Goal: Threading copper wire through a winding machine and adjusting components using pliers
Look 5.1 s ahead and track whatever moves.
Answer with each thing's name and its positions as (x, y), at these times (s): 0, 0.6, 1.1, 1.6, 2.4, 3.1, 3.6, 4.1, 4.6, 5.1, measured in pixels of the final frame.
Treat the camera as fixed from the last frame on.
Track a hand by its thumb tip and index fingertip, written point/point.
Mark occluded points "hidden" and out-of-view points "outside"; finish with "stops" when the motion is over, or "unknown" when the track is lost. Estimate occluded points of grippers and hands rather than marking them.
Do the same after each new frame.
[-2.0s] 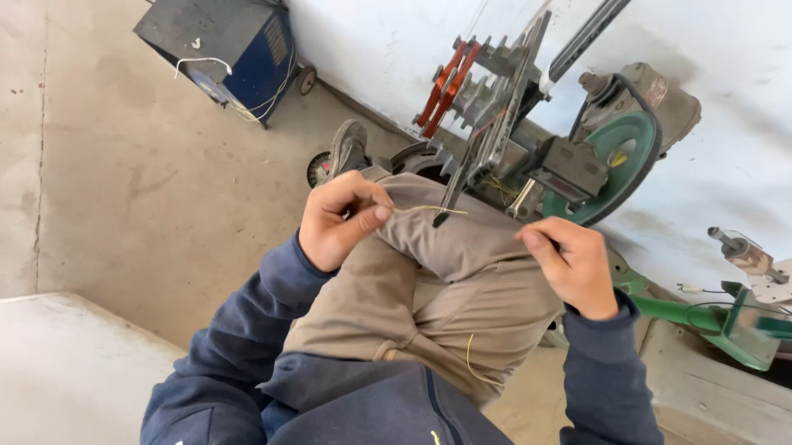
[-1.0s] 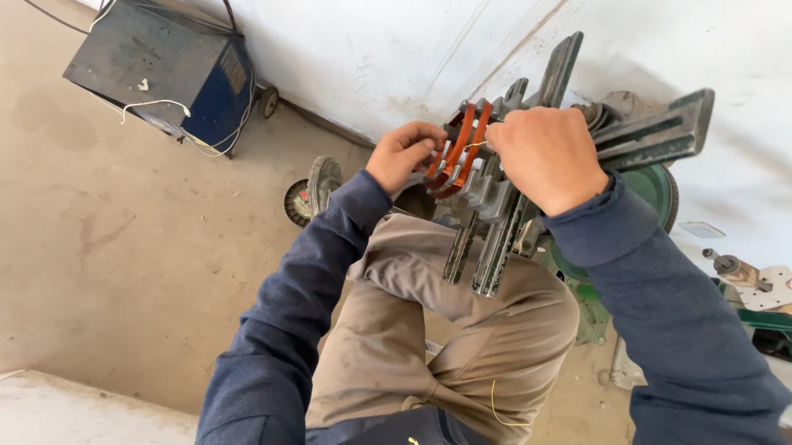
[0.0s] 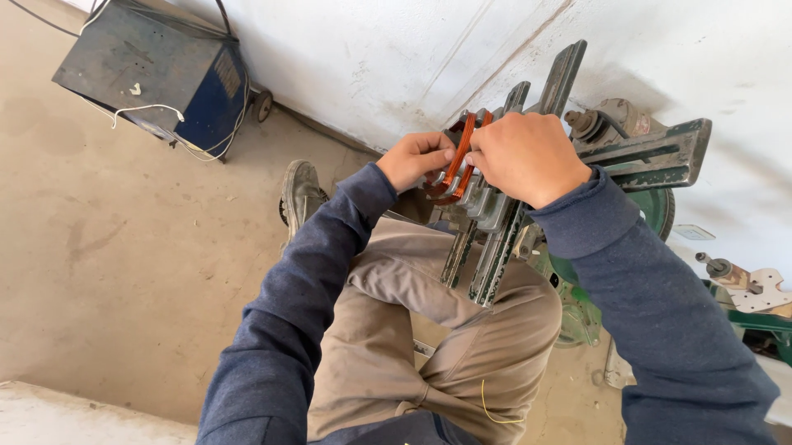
short yellow tie wire: (460, 156) (476, 153) (462, 154) (464, 163) (459, 157) (458, 157) (465, 151) (473, 149) (456, 147) (454, 149)
left hand: (452, 154)/(456, 158) (465, 148)/(471, 155) (454, 144)/(460, 152) (469, 166)/(472, 158) (456, 153)/(457, 152) (455, 151)/(466, 154) (446, 142)/(445, 140) (475, 155)/(476, 118) (458, 148)/(456, 145) (449, 152)/(454, 150)
right hand: (480, 145)/(494, 165) (497, 145)/(501, 160) (473, 164)/(474, 154) (473, 149)/(475, 151) (471, 156)/(474, 155) (466, 154)/(461, 148) (493, 154)/(500, 165) (494, 140)/(495, 144) (475, 149)/(471, 144) (462, 148)/(471, 155)

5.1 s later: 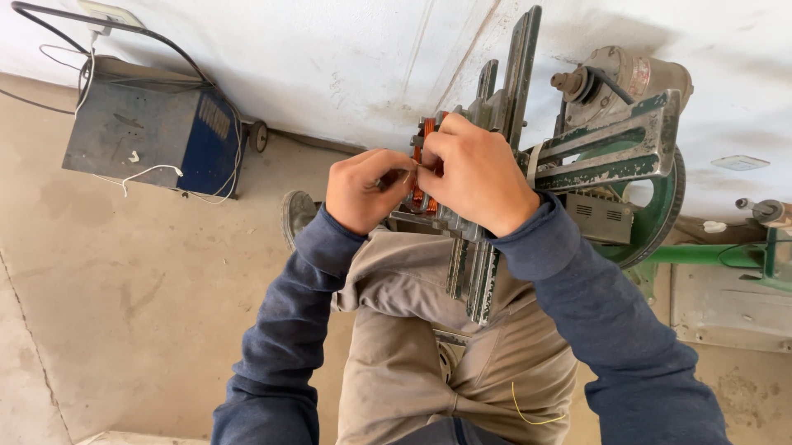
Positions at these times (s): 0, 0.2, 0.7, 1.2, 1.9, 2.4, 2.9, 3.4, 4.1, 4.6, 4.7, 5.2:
metal winding frame with copper coils: (514, 136) (514, 136) (514, 136) (514, 136) (502, 173) (504, 181) stops
short yellow tie wire: hidden hidden hidden hidden (466, 185) (441, 135) (429, 141) (434, 150) (438, 170) (450, 176) (449, 161) (437, 160)
left hand: (411, 170)/(414, 169) (403, 169)/(410, 174) (414, 183)/(414, 183) outside (435, 185)/(430, 213) (434, 124)/(426, 151) (439, 133)/(433, 151) (437, 142)/(429, 159) (444, 174)/(453, 151) (448, 179)/(457, 178) (444, 179)/(453, 178) (435, 184)/(440, 187)
right hand: (422, 164)/(433, 170) (419, 159)/(411, 158) (442, 140)/(446, 139) (472, 228)/(466, 217) (471, 220)/(465, 203) (481, 169)/(442, 141) (431, 155)/(415, 151) (437, 156)/(425, 152) (441, 166)/(426, 171) (498, 217)/(475, 196) (532, 271)/(512, 244) (467, 155)/(431, 134)

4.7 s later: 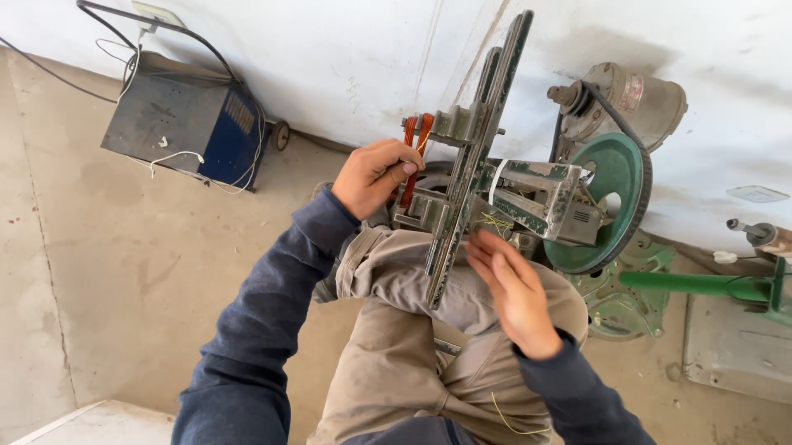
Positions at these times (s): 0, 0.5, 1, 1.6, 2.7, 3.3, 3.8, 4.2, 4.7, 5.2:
metal winding frame with copper coils: (470, 167) (470, 167) (470, 167) (470, 167) (470, 167) (470, 167) (470, 167) (470, 167) (482, 178) (465, 178)
short yellow tie wire: (421, 146) (412, 145) (411, 152) (407, 145) (412, 155) (404, 151) (410, 152) (406, 153) (415, 161) (415, 161)
left hand: (415, 162)/(424, 162) (407, 166)/(413, 170) (398, 147)/(405, 144) (400, 151)/(402, 154) (417, 156)/(402, 149) (409, 153)/(403, 149) (405, 155)/(403, 165) (404, 167)/(407, 176) (410, 183)/(405, 160) (405, 178)/(402, 182)
right hand: (497, 257)/(483, 233) (432, 137)/(401, 117) (419, 139)/(422, 147) (407, 141)/(404, 146) (413, 153)/(421, 146) (416, 142)/(425, 145) (413, 157)/(402, 143) (418, 127)/(432, 137) (527, 84)/(516, 48) (652, 363)/(639, 341)

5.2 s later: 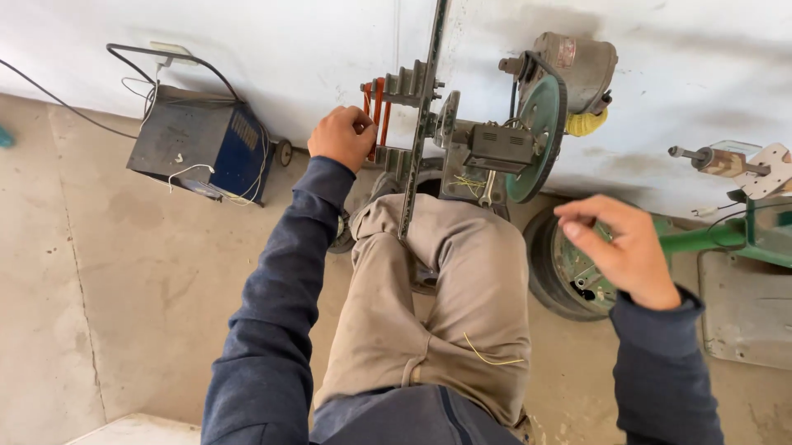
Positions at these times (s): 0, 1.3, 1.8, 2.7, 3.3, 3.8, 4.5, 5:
metal winding frame with copper coils: (421, 124) (429, 124) (438, 133) stops
short yellow tie wire: (486, 360) (444, 326) (427, 276) (420, 294) (416, 275) (416, 278) (408, 272) (412, 269)
left hand: (369, 126)/(368, 130) (426, 246)/(441, 246) (390, 257)/(410, 270) (405, 284)/(385, 302) (391, 250)/(388, 256) (382, 250)/(385, 261) (378, 244)/(382, 251) (384, 248)/(385, 241)
right hand: (566, 226)/(557, 214) (449, 293)/(455, 292) (433, 252)/(437, 254) (402, 257)/(412, 278) (390, 242)/(390, 245) (393, 239)/(400, 259) (390, 243)/(388, 241) (386, 245)/(391, 246)

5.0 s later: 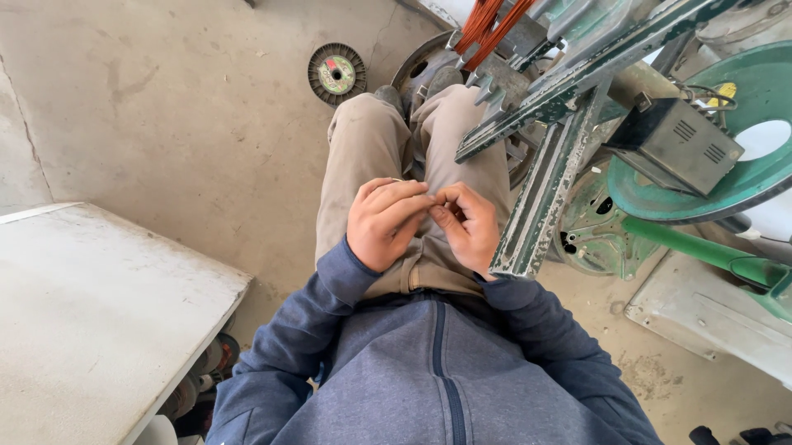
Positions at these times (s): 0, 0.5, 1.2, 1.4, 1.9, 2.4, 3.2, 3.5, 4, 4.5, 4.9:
short yellow tie wire: (432, 204) (427, 216) (420, 212) (427, 215) (424, 207) (426, 211) (430, 205) (428, 216) (427, 221) (420, 209) (430, 201)
left hand: (425, 208)/(431, 201) (418, 213)/(419, 210) (424, 219)/(420, 217) (423, 216)/(422, 216) (429, 218)/(428, 217) (425, 216)/(425, 214) (425, 210)/(422, 211) (427, 218)/(423, 219) (423, 215)/(421, 219) (424, 215)/(417, 227) (429, 223)/(430, 229)
right hand: (430, 204)/(434, 205) (437, 214)/(437, 217) (429, 218)/(429, 218) (438, 213)/(438, 216) (434, 218)/(437, 218) (434, 217)/(437, 217) (434, 218)/(436, 219) (427, 217)/(433, 218) (430, 217)/(434, 220) stops

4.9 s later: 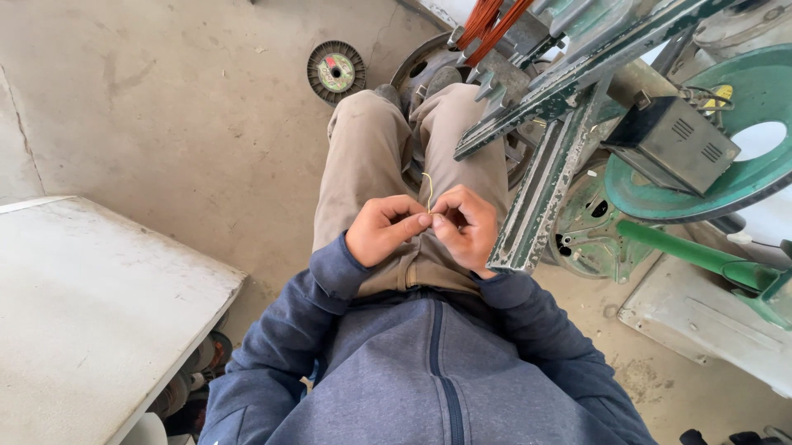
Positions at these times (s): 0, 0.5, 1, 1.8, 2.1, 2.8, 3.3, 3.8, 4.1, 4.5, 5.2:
short yellow tie wire: (429, 195) (441, 211) (422, 210) (413, 204) (402, 196) (415, 193) (415, 203) (408, 203) (418, 200) (409, 197) (417, 192)
left hand: (428, 217)/(429, 224) (432, 235)/(428, 239) (415, 215)/(407, 219) (393, 218)/(391, 228) (357, 204)/(361, 208) (405, 213)/(406, 195) (415, 215)/(413, 194) (414, 218)/(419, 197) (412, 215)/(415, 194) (413, 219)/(421, 196) (412, 217)/(411, 213)
right hand: (434, 214)/(436, 213) (455, 189)/(453, 192) (452, 206)/(457, 204) (434, 195)/(432, 189) (438, 197)/(434, 191) (436, 196)/(432, 191) (417, 214)/(417, 211) (417, 215)/(419, 206) (418, 210)/(418, 206) (416, 213)/(419, 209) (422, 203)/(421, 204)

